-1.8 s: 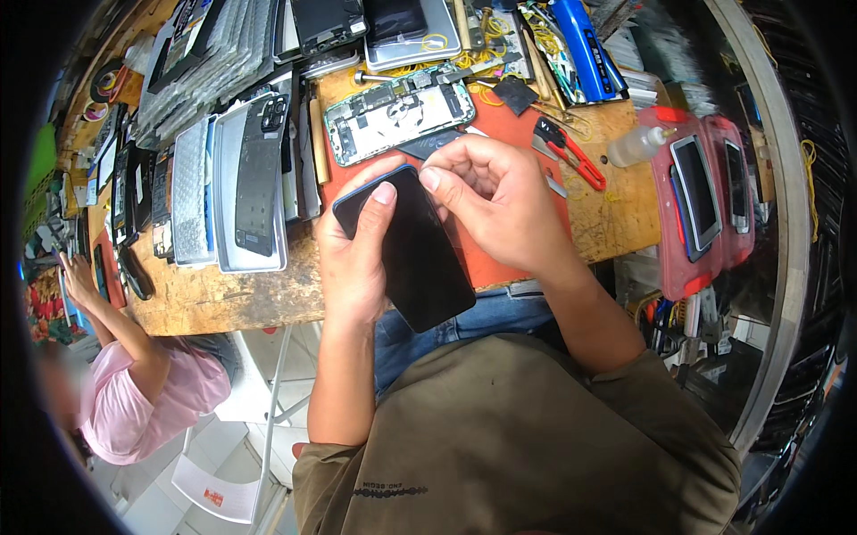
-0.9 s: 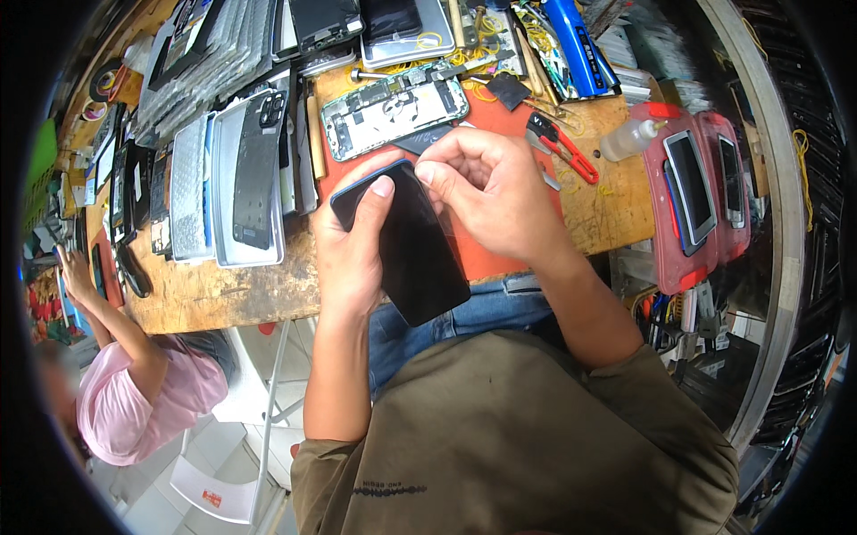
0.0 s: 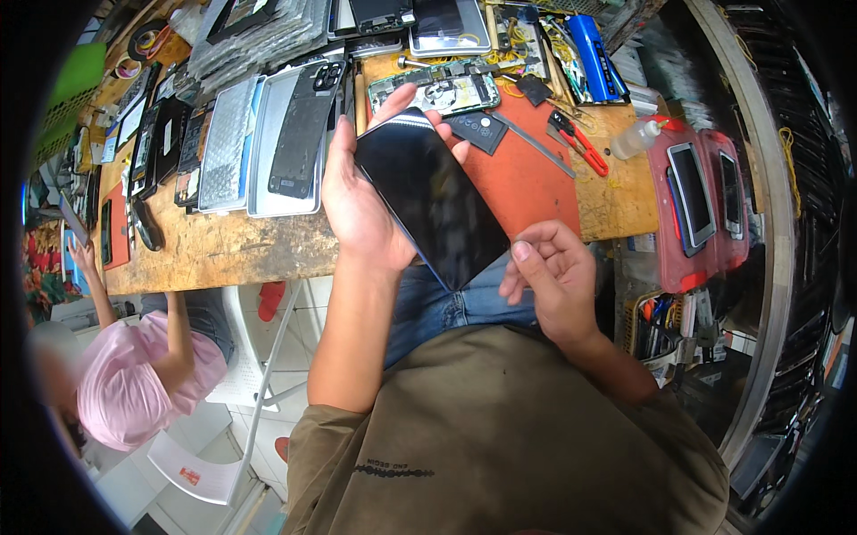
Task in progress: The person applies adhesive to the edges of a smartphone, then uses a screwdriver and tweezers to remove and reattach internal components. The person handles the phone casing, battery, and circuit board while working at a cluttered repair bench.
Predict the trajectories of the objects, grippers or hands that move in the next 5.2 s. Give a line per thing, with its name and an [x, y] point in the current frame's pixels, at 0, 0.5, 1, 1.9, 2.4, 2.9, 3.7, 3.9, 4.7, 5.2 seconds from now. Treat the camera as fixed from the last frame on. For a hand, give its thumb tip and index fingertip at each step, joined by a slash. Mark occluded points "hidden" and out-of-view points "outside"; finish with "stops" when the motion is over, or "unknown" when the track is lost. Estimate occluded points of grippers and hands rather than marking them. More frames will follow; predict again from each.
blue smartphone with its back removed: [431, 198] [449, 199] [469, 193] [408, 192] [516, 134] [441, 159] [408, 221] [379, 220] [428, 215] [421, 209]
clear plastic pry card: [514, 249] [534, 237] [574, 214] hidden hidden [561, 167] stops
left hand: [336, 120]/[409, 89] [342, 135]/[381, 108] [386, 178]/[377, 102] [309, 151]/[381, 107] [400, 189]/[466, 165] [424, 231]/[431, 195] [349, 251]/[398, 160] [307, 242]/[371, 153] [401, 224]/[343, 181] [361, 266]/[358, 252]
right hand: [518, 245]/[515, 242] [554, 233]/[550, 226] [611, 205]/[600, 187] [618, 218]/[637, 184] [538, 148]/[521, 116] [482, 219]/[467, 207] [482, 244]/[449, 248] [472, 276]/[466, 233] [489, 258]/[506, 208] [564, 148]/[571, 131]

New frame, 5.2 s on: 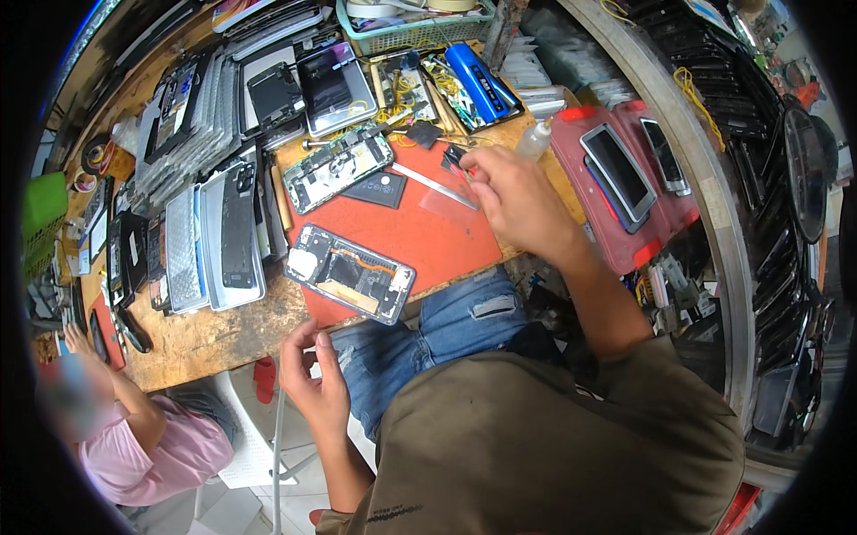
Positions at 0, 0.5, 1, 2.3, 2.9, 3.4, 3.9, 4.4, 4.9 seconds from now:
gold screwdriver: hidden hidden hidden [426, 88] [438, 223] [449, 207] [455, 207] [450, 213] [440, 216]
clear plastic pry card: [445, 203] [407, 139] [400, 142] [400, 142] [400, 142] [400, 142] [400, 142] [400, 142] hidden
left hand: [317, 334]/[312, 322] [332, 333]/[332, 323] [351, 304]/[349, 291] [325, 300]/[323, 291] [401, 315]/[378, 291] [411, 243]/[409, 225] [416, 239]/[410, 232] [345, 265]/[351, 269] [208, 280]/[207, 270]
right hand: [466, 179]/[468, 160] [439, 149]/[443, 136] [466, 125]/[473, 109] [412, 60]/[410, 44] [421, 231]/[427, 216] [425, 215]/[429, 201] [429, 210]/[444, 198] [445, 216]/[444, 203] [440, 215]/[440, 206]

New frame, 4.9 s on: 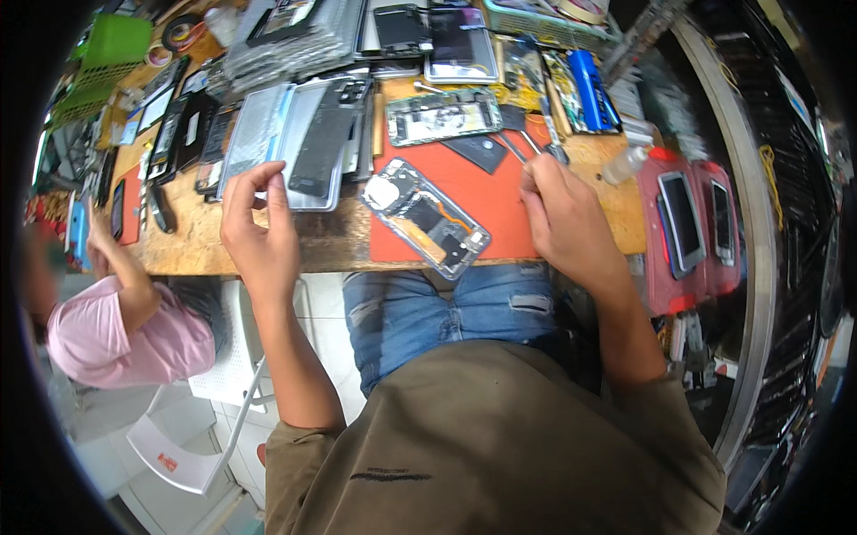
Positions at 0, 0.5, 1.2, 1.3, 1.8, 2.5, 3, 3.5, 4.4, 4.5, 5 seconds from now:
gold screwdriver: [530, 195] [522, 209] [473, 230] hidden hidden hidden hidden [482, 230] [486, 223] stops
left hand: [275, 175]/[277, 166] [424, 194]/[433, 156] [439, 257]/[444, 200] [440, 256]/[445, 201] [448, 255]/[454, 199] [446, 246]/[446, 239] [444, 249]/[444, 242] [460, 245]/[454, 238] [467, 240]/[470, 201] [479, 231]/[474, 181] [474, 237]/[467, 199]
right hand: [529, 195]/[535, 186] [527, 209]/[533, 198] [480, 229]/[480, 219] [478, 231]/[476, 224] [470, 250]/[464, 237] [478, 246]/[481, 238] [482, 241]/[484, 233] [493, 233]/[495, 218] [483, 227]/[493, 214] [477, 236]/[482, 219] [497, 229]/[493, 211]

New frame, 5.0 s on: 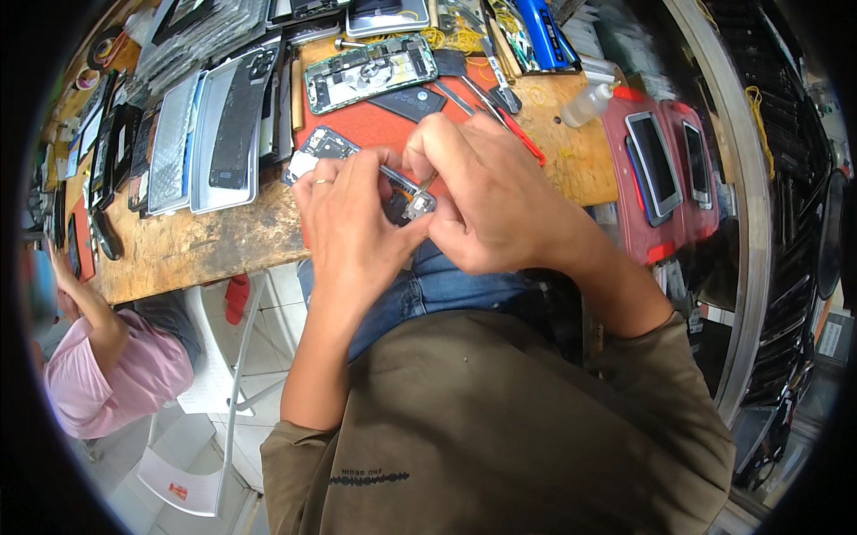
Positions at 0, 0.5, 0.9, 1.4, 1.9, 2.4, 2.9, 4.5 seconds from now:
gold screwdriver: [427, 182] [436, 173] [436, 191] [439, 193] [438, 195] hidden hidden [422, 198]
left hand: [418, 202]/[403, 161] [413, 192]/[405, 183] [413, 188]/[401, 183] [371, 183]/[359, 188] [227, 165]/[233, 176] [308, 173]/[313, 129] [433, 214]/[432, 131] [190, 137]/[187, 129]
right hand: [440, 191]/[430, 172] [442, 152]/[461, 135] [438, 181]/[455, 169] [442, 182]/[457, 173] [443, 187]/[458, 181] [440, 203]/[443, 189] [447, 205]/[440, 195] [437, 207]/[445, 191]

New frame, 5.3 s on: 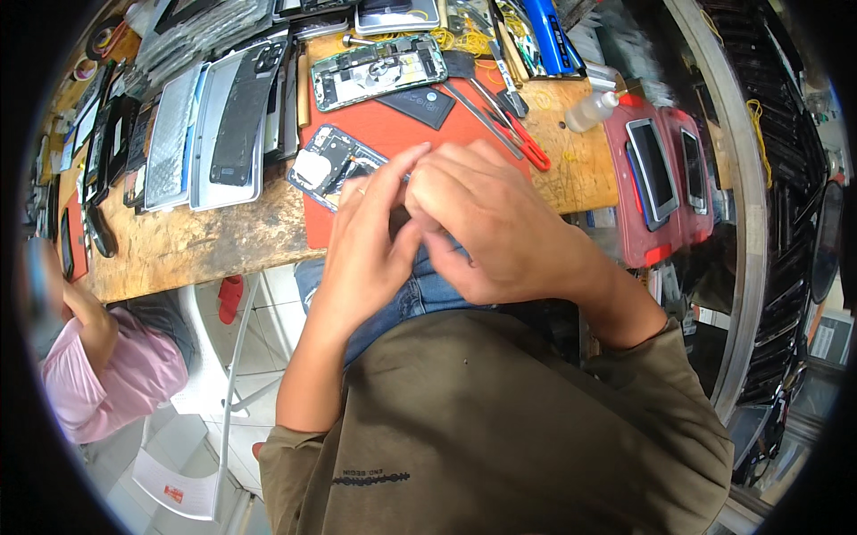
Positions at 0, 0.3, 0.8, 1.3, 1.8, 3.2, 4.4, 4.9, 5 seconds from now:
blue smartphone with its back removed: [351, 179] [350, 180] [359, 177] [367, 191] [354, 179] [336, 171] [352, 162] [352, 149] [352, 149]
gold screwdriver: hidden hidden [484, 156] [474, 142] [466, 131] stops
SIM ejector pin on yellow rubber bands: [758, 135] [758, 135] [758, 135] [758, 135] [758, 135] [758, 135] [390, 152] [387, 133] [385, 132]
left hand: [420, 221]/[426, 152] [437, 226]/[433, 143] [418, 222]/[417, 211] [214, 131]/[204, 126] [389, 226]/[406, 189] [329, 190]/[333, 172] [365, 169]/[354, 157] [367, 147]/[354, 142] [367, 149]/[353, 144]
right hand: [440, 230]/[429, 211] [445, 226]/[442, 194] [492, 149]/[507, 134] [496, 143]/[494, 125] [650, 141]/[655, 138] [499, 159]/[497, 141] [423, 177]/[398, 143] [427, 162]/[404, 132] [428, 159]/[405, 129]

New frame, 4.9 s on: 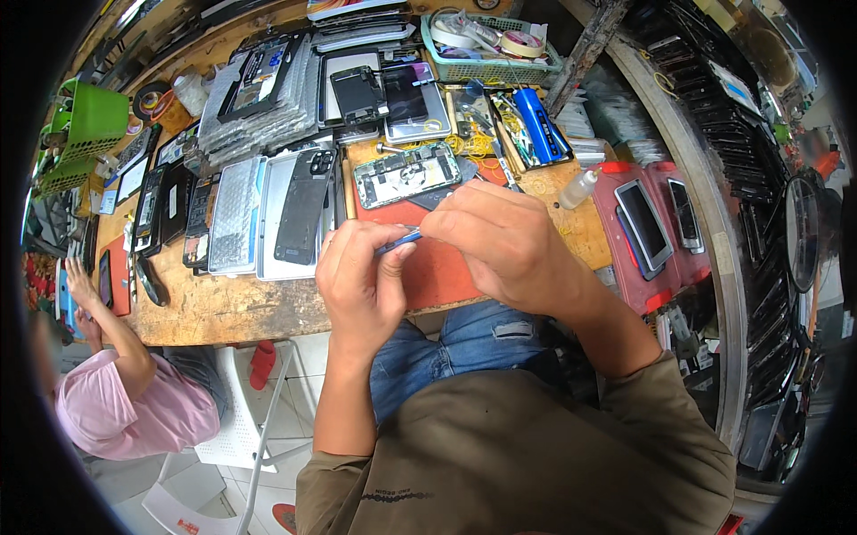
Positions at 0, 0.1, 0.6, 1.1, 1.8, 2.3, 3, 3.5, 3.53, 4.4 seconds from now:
blue smartphone with its back removed: [395, 241] [395, 240] [395, 236] [377, 206] [382, 224] [369, 284] [389, 224] [499, 233] [503, 235] [496, 245]
SIM ejector pin on yellow rubber bands: [426, 233] [424, 232] hidden hidden [724, 180] stops
left hand: [407, 240]/[398, 236] [407, 241]/[397, 237] [409, 237]/[402, 231] [385, 210]/[390, 198] [371, 238]/[370, 226] [361, 341]/[370, 332] [368, 263]/[362, 258] [444, 109]/[438, 105] [448, 101]/[443, 97] [449, 84]/[448, 82]
right hand: [451, 250]/[436, 231] [452, 248]/[436, 229] [438, 259]/[446, 248] [733, 134]/[733, 127] [489, 250]/[486, 245] [378, 240]/[338, 270] [405, 175]/[367, 198] [507, 222]/[474, 221] [506, 225]/[475, 225] [495, 240]/[470, 241]

